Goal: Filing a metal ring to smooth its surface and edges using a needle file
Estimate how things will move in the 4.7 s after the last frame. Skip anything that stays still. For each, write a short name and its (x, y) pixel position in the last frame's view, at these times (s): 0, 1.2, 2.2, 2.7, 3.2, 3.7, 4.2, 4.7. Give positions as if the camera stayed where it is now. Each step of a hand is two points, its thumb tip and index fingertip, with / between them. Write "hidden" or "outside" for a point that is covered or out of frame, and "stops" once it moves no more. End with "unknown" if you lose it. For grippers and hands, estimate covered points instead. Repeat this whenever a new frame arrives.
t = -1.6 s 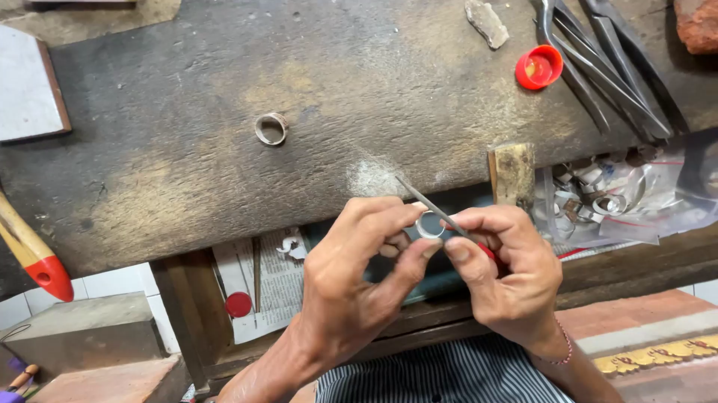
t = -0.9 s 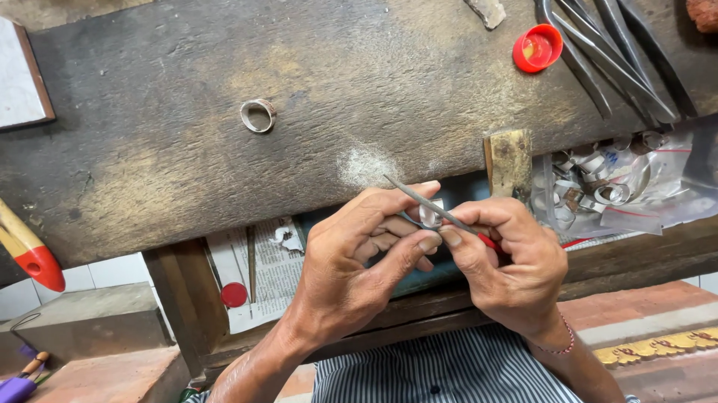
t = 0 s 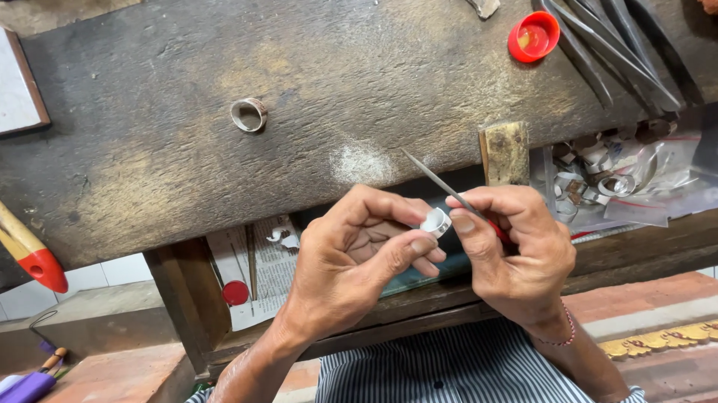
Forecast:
needle file with red handle: (455, 196) (461, 187) (447, 209) (444, 199) (442, 209) (461, 198) (485, 192) (481, 190)
left hand: (426, 245)/(418, 222) (427, 252)/(431, 211) (425, 249)/(428, 205) (423, 244)/(423, 203) (423, 246)/(418, 208) (435, 255)/(428, 245) (433, 252)/(410, 206) (431, 251)/(416, 212)
right hand: (462, 214)/(467, 202) (477, 214)/(478, 199) (454, 227)/(460, 210) (462, 224)/(462, 205) (453, 231)/(456, 210) (473, 220)/(477, 203) (496, 215)/(496, 203) (491, 214)/(496, 202)

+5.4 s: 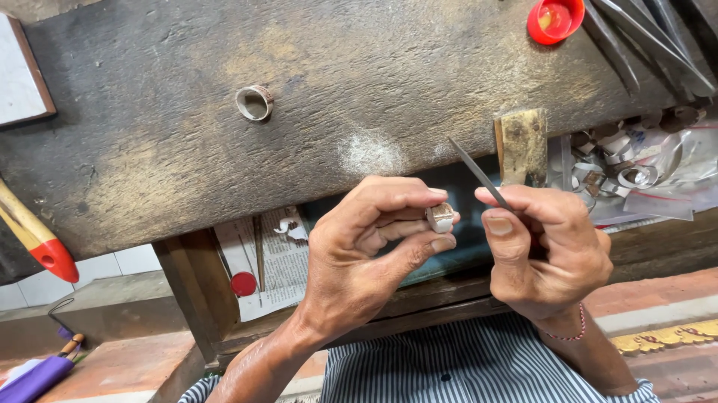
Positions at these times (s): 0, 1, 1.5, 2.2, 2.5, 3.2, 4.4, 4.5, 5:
silver ring: (441, 217) (380, 170) (376, 167) (379, 168) (383, 167) (381, 157) stops
needle file with red handle: (488, 185) (447, 178) (433, 175) (444, 167) (443, 167) (414, 182) (410, 175) (419, 188) (413, 181)
left hand: (444, 246)/(437, 200) (385, 189)/(376, 181) (379, 184)/(374, 180) (381, 180)/(368, 153) (385, 180)/(367, 155) (380, 170)/(369, 153) (381, 167)/(372, 155) (381, 167)/(372, 155) (377, 171)/(370, 155)
right hand: (499, 209)/(507, 194) (460, 215)/(468, 175) (465, 217)/(454, 181) (474, 208)/(458, 171) (482, 208)/(462, 168) (469, 212)/(430, 184) (459, 210)/(428, 177) (477, 221)/(438, 194) (466, 216)/(431, 184)

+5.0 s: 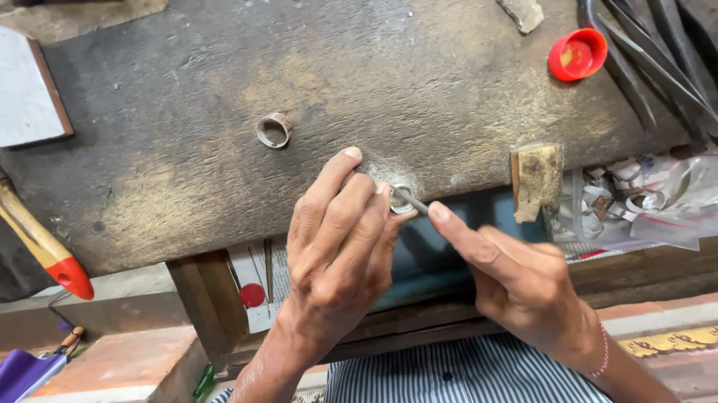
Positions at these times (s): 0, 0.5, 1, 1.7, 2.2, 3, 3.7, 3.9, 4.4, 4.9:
needle file with red handle: (425, 209) (425, 206) (428, 207) (435, 215) (434, 212) (431, 211) (434, 221) (434, 213) (429, 217) (430, 220)
right hand: (477, 245)/(444, 215) (474, 239)/(443, 210) (480, 237)/(446, 211) (490, 248)/(457, 219) (485, 246)/(456, 217) (481, 249)/(452, 223) (486, 254)/(453, 227) (480, 248)/(450, 220) (478, 253)/(446, 224) (480, 255)/(447, 226)

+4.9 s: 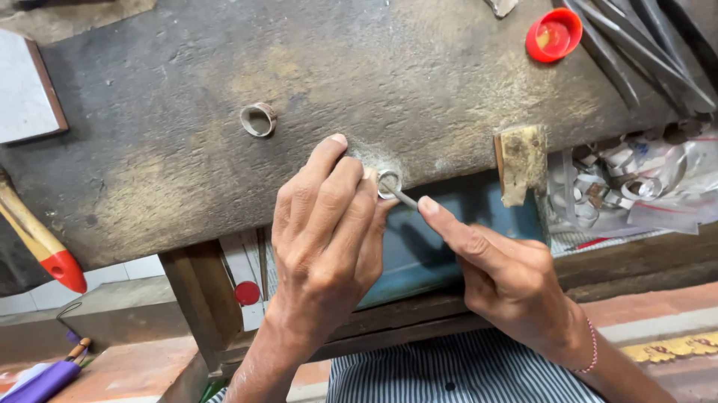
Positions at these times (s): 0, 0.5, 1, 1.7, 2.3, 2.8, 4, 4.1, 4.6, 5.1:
silver ring: (388, 184) (386, 183) (383, 181) (382, 179) (383, 178) (433, 237) (444, 234) (444, 232) (440, 229) (440, 227)
needle file with red handle: (415, 205) (414, 200) (415, 202) (426, 205) (427, 187) (476, 236) (489, 217) (487, 214) (480, 210) (478, 211)
left hand: (381, 194)/(375, 181) (376, 194)/(374, 182) (377, 194)/(372, 182) (380, 191)/(372, 181) (379, 188)/(371, 178) (431, 258)/(420, 232) (441, 270)/(448, 221) (440, 266)/(444, 218) (436, 261)/(441, 213) (438, 259)/(440, 211)
right hand: (466, 239)/(431, 210) (464, 237)/(429, 206) (466, 235)/(431, 208) (478, 240)/(445, 212) (479, 222)/(446, 193) (461, 239)/(463, 221) (461, 240)/(477, 219) (461, 236)/(477, 218) (460, 235)/(471, 214) (459, 234)/(469, 215)

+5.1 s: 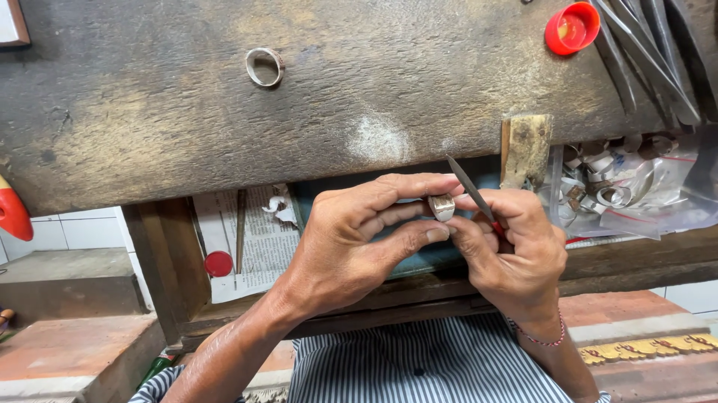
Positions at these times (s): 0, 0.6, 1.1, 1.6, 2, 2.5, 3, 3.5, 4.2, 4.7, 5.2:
silver ring: (442, 207) (447, 205) (452, 220) (403, 153) (403, 143) (400, 139) (403, 140) (403, 136) (409, 145) (406, 143) (405, 140)
needle file with red handle: (477, 197) (485, 207) (493, 216) (461, 176) (444, 169) (429, 183) (454, 183) (432, 188) (433, 183) stops
left hand: (443, 234)/(450, 187) (438, 223)/(454, 182) (442, 233)/(453, 213) (398, 172)/(397, 139) (401, 157)/(387, 124) (402, 154)/(391, 127) (401, 153)/(392, 132) (402, 147)/(395, 129) (410, 153)/(399, 136) (407, 155)/(394, 132) (404, 151)/(394, 130)
right hand: (456, 218)/(468, 200) (465, 219)/(474, 208) (474, 217)/(478, 207) (478, 221)/(486, 176) (481, 210)/(463, 175) (471, 223)/(453, 189) (490, 219)/(479, 191) (477, 220)/(454, 191) (488, 221)/(456, 187) (485, 226)/(462, 194) (484, 217)/(461, 185)

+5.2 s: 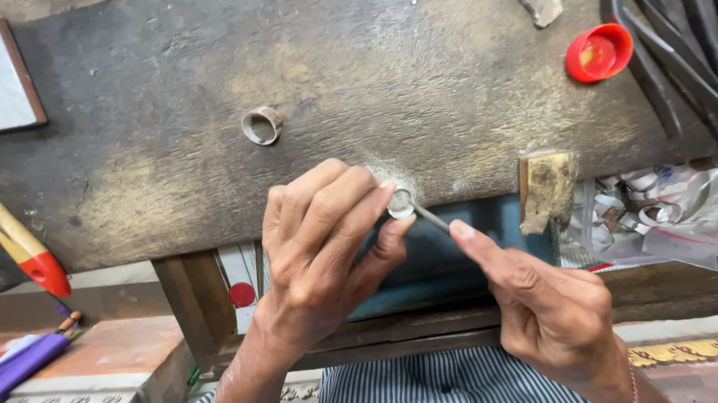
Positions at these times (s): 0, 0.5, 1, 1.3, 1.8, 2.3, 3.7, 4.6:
right hand: (496, 265)/(469, 232) (501, 260)/(463, 236) (494, 271)/(464, 237) (502, 254)/(475, 225) (487, 262)/(460, 231) (480, 275)/(459, 241) (503, 256)/(468, 223) (487, 272)/(456, 240)

